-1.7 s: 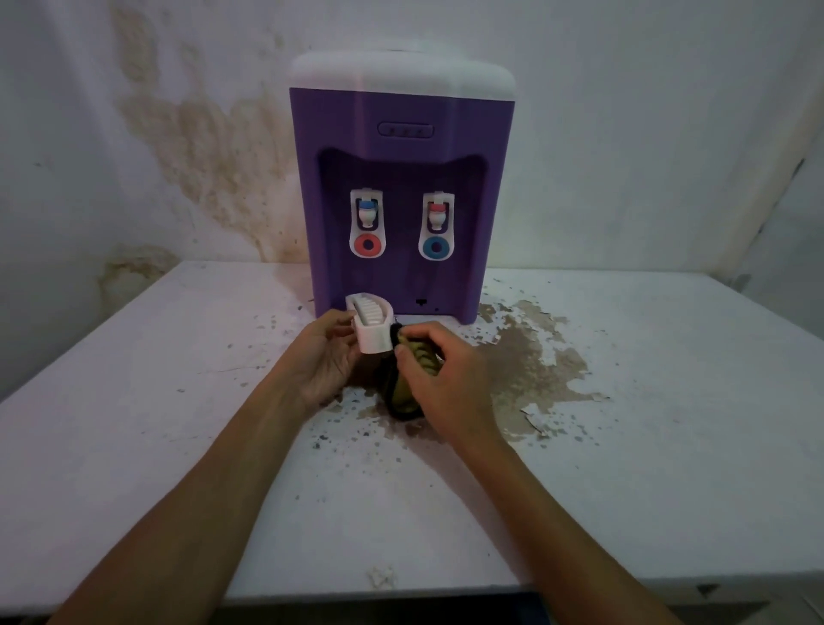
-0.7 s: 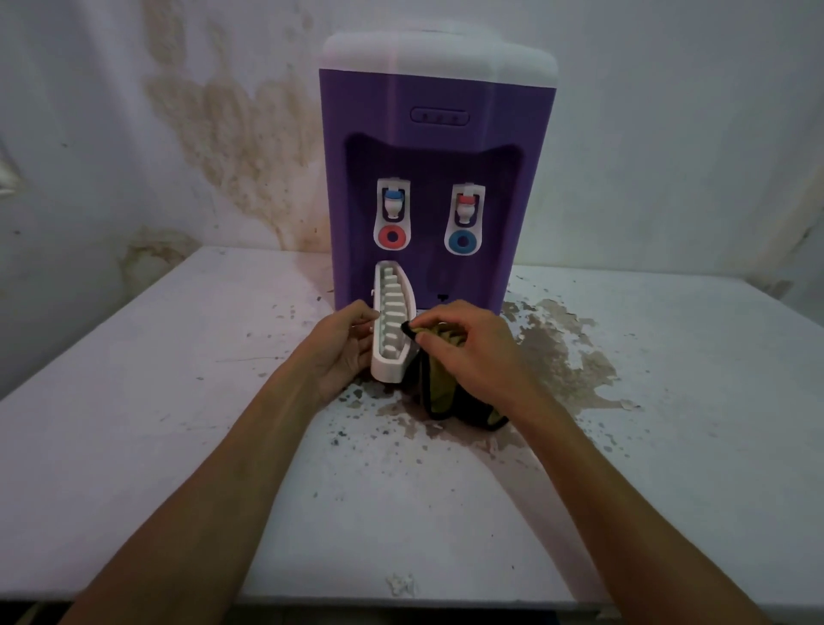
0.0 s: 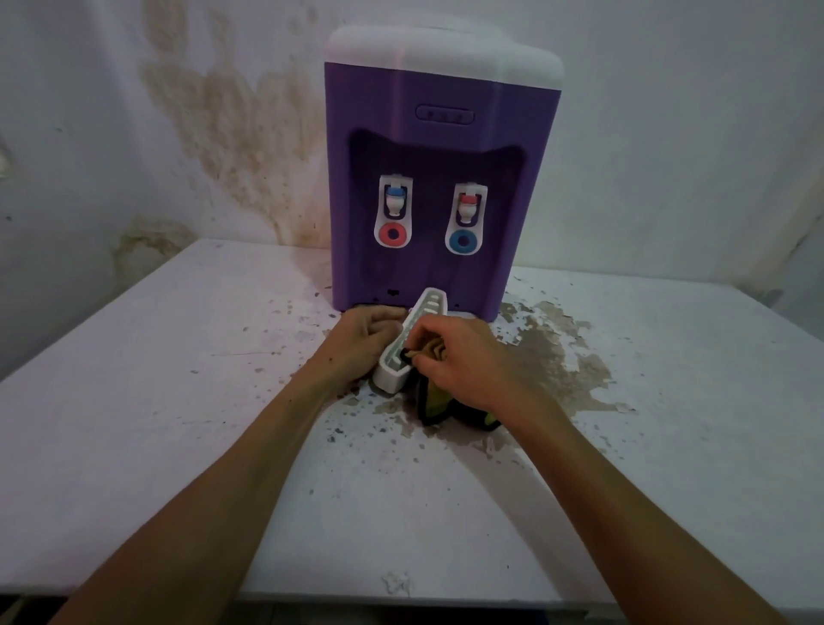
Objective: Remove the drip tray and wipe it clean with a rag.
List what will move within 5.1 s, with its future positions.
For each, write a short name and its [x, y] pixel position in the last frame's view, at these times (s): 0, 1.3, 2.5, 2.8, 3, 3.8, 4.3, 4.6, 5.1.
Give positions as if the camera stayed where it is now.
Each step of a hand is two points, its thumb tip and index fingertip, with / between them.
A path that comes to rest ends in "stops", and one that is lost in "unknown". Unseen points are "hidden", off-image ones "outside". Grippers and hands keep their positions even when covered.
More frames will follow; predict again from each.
white slotted drip tray: [407, 338] [407, 347] [392, 353] [392, 353] [403, 350] [391, 356] stops
yellow and black rag: [443, 399] [492, 384] [457, 384] [450, 389] [464, 380] [455, 392] stops
left hand: [398, 326]/[416, 314] [421, 371]/[399, 327] [407, 369]/[395, 348] [403, 370]/[395, 349] [405, 371]/[398, 348] [405, 370]/[397, 347] [405, 368]/[395, 348] [403, 369]/[394, 342] [403, 370]/[393, 349]
right hand: [414, 357]/[410, 345] [413, 342]/[415, 335] [394, 355]/[383, 348] [393, 350]/[385, 343] [417, 326]/[416, 323] [399, 355]/[394, 350] [389, 351]/[382, 334] stops

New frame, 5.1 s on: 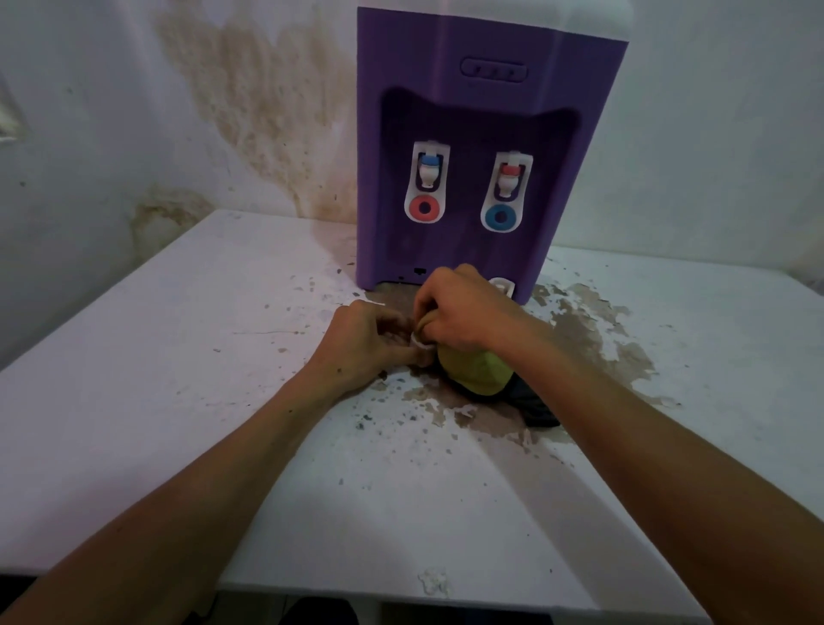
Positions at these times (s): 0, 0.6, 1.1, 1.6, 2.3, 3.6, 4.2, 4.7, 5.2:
white slotted drip tray: [421, 339] [498, 290] [421, 338] [422, 338] [424, 343] [427, 341] stops
yellow and black rag: [488, 374] [471, 372] [482, 371] [483, 373] [484, 376] [489, 379] [490, 372] stops
right hand: [422, 332]/[415, 321] [414, 326]/[417, 298] [419, 338]/[415, 329] [421, 335]/[416, 307] [421, 344]/[424, 323] [437, 333]/[429, 324] [431, 326]/[436, 310] [433, 316]/[425, 303] [434, 332]/[441, 314]

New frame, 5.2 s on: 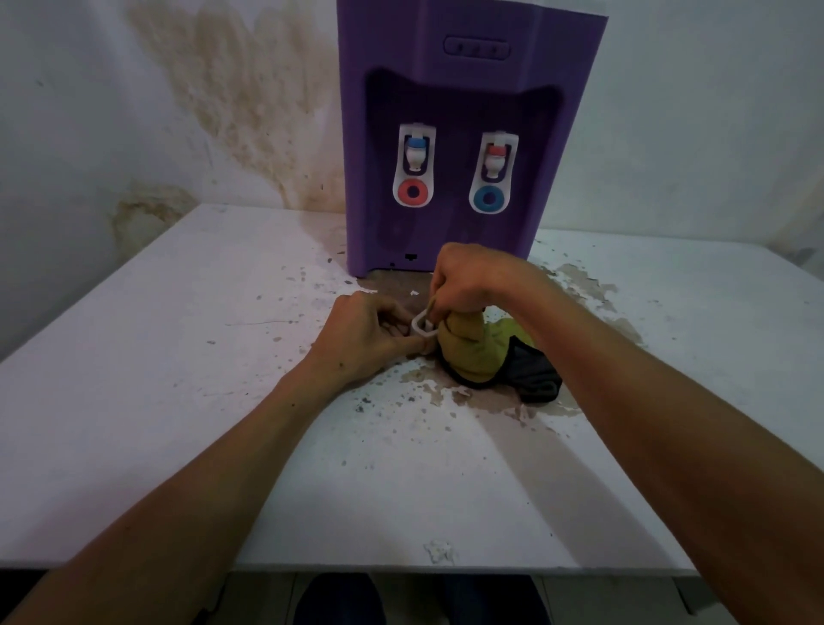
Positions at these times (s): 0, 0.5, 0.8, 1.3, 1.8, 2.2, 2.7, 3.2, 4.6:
white slotted drip tray: [425, 323] [423, 324] [438, 317] [437, 316] [433, 316] [431, 318] [440, 313] stops
left hand: [435, 341]/[420, 325] [434, 340]/[415, 328] [437, 342]/[416, 328] [452, 337]/[438, 321] [448, 336]/[430, 322] [450, 332]/[428, 322] [453, 336]/[426, 323] [457, 328]/[436, 310] [458, 328]/[434, 325]
right hand: [427, 314]/[434, 297] [431, 307]/[428, 293] [455, 293]/[459, 293] [444, 308]/[444, 305] [449, 307]/[442, 296] [450, 304]/[435, 302] [466, 300]/[461, 303] [464, 299]/[456, 299] [470, 303]/[465, 297]

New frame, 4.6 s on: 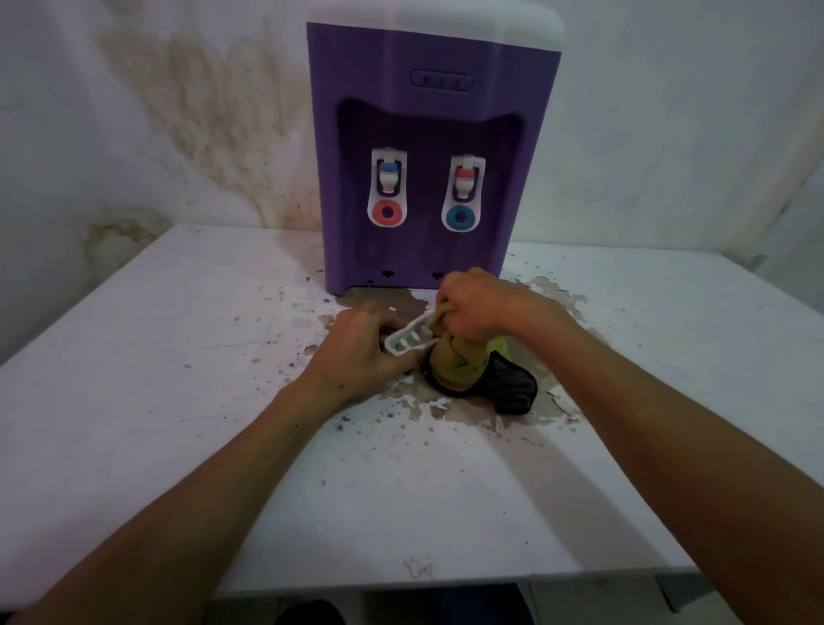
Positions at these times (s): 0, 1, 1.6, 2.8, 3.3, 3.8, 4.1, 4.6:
white slotted drip tray: [415, 335] [424, 329] [428, 330] [427, 333] [438, 325] [425, 329] stops
yellow and black rag: [472, 365] [480, 366] [479, 367] [479, 366] [491, 351] [481, 358] stops
left hand: [435, 344]/[411, 341] [447, 338]/[431, 326] [447, 334]/[437, 325] [452, 337]/[432, 332] [440, 345]/[424, 322] [447, 337]/[435, 325] stops
right hand: [446, 318]/[441, 313] [448, 314]/[434, 317] [445, 325]/[447, 313] [456, 319]/[440, 318] [476, 300]/[469, 293] [447, 313]/[432, 308] [442, 314]/[429, 308] [443, 309]/[435, 300]

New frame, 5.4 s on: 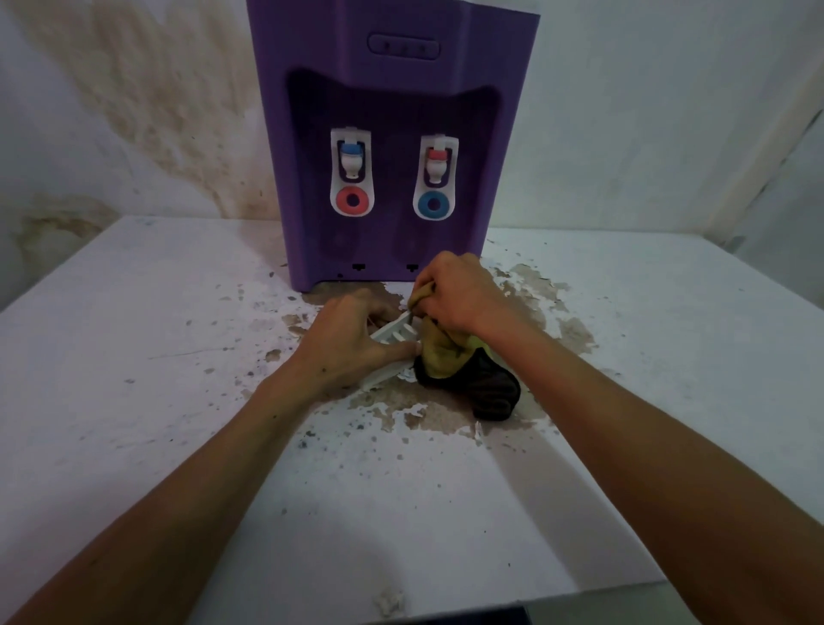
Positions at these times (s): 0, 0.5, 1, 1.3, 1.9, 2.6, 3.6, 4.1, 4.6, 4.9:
white slotted drip tray: [399, 332] [404, 333] [408, 326] [407, 323] [398, 325] [397, 327] [401, 329] [413, 317] [401, 322] [398, 322]
yellow and black rag: [460, 358] [461, 361] [466, 347] [461, 351] [459, 357] [457, 354] [460, 355] [469, 340] [461, 350] [459, 353]
left hand: [424, 341]/[409, 324] [427, 339]/[419, 326] [417, 346]/[398, 327] [409, 340]/[391, 318] [420, 331]/[394, 333] [421, 335]/[396, 325] [424, 341]/[400, 326] [418, 345]/[386, 329] [409, 339]/[378, 321] [413, 332]/[392, 315]
right hand: [413, 302]/[412, 293] [430, 308]/[424, 289] [454, 284]/[452, 281] [439, 299]/[436, 291] [422, 303]/[416, 298] [420, 304]/[420, 287] [422, 311]/[418, 297] [458, 283]/[459, 277] [427, 297]/[425, 285] [419, 303]/[418, 288]

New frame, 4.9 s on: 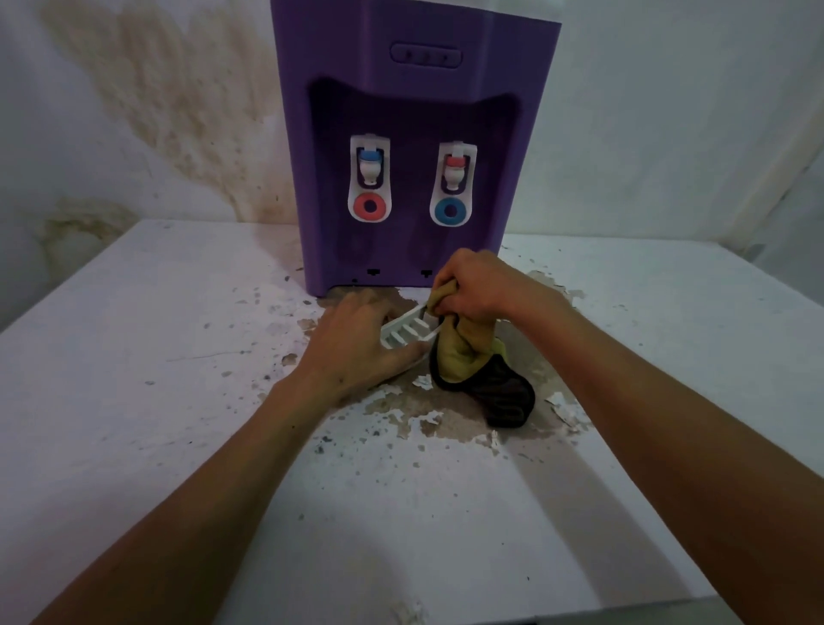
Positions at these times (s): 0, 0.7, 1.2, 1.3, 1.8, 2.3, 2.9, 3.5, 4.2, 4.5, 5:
yellow and black rag: [474, 360] [473, 359] [474, 360] [473, 358] [473, 357] [487, 345] [473, 354] stops
left hand: [428, 339]/[407, 320] [433, 337]/[412, 332] [432, 341]/[412, 324] [432, 342]/[411, 326] [431, 344]/[416, 321] [427, 345]/[401, 328] [421, 348]/[388, 324] [423, 341]/[404, 314] [423, 343]/[406, 317] [426, 343]/[401, 326] [423, 345]/[405, 327]
right hand: [434, 309]/[433, 294] [437, 309]/[436, 299] [433, 304]/[425, 299] [434, 307]/[428, 298] [434, 301]/[423, 298] [485, 285]/[482, 279] [440, 306]/[436, 298] [434, 308]/[432, 290] [436, 304]/[432, 290] [433, 308]/[434, 294] [436, 299]/[438, 282]

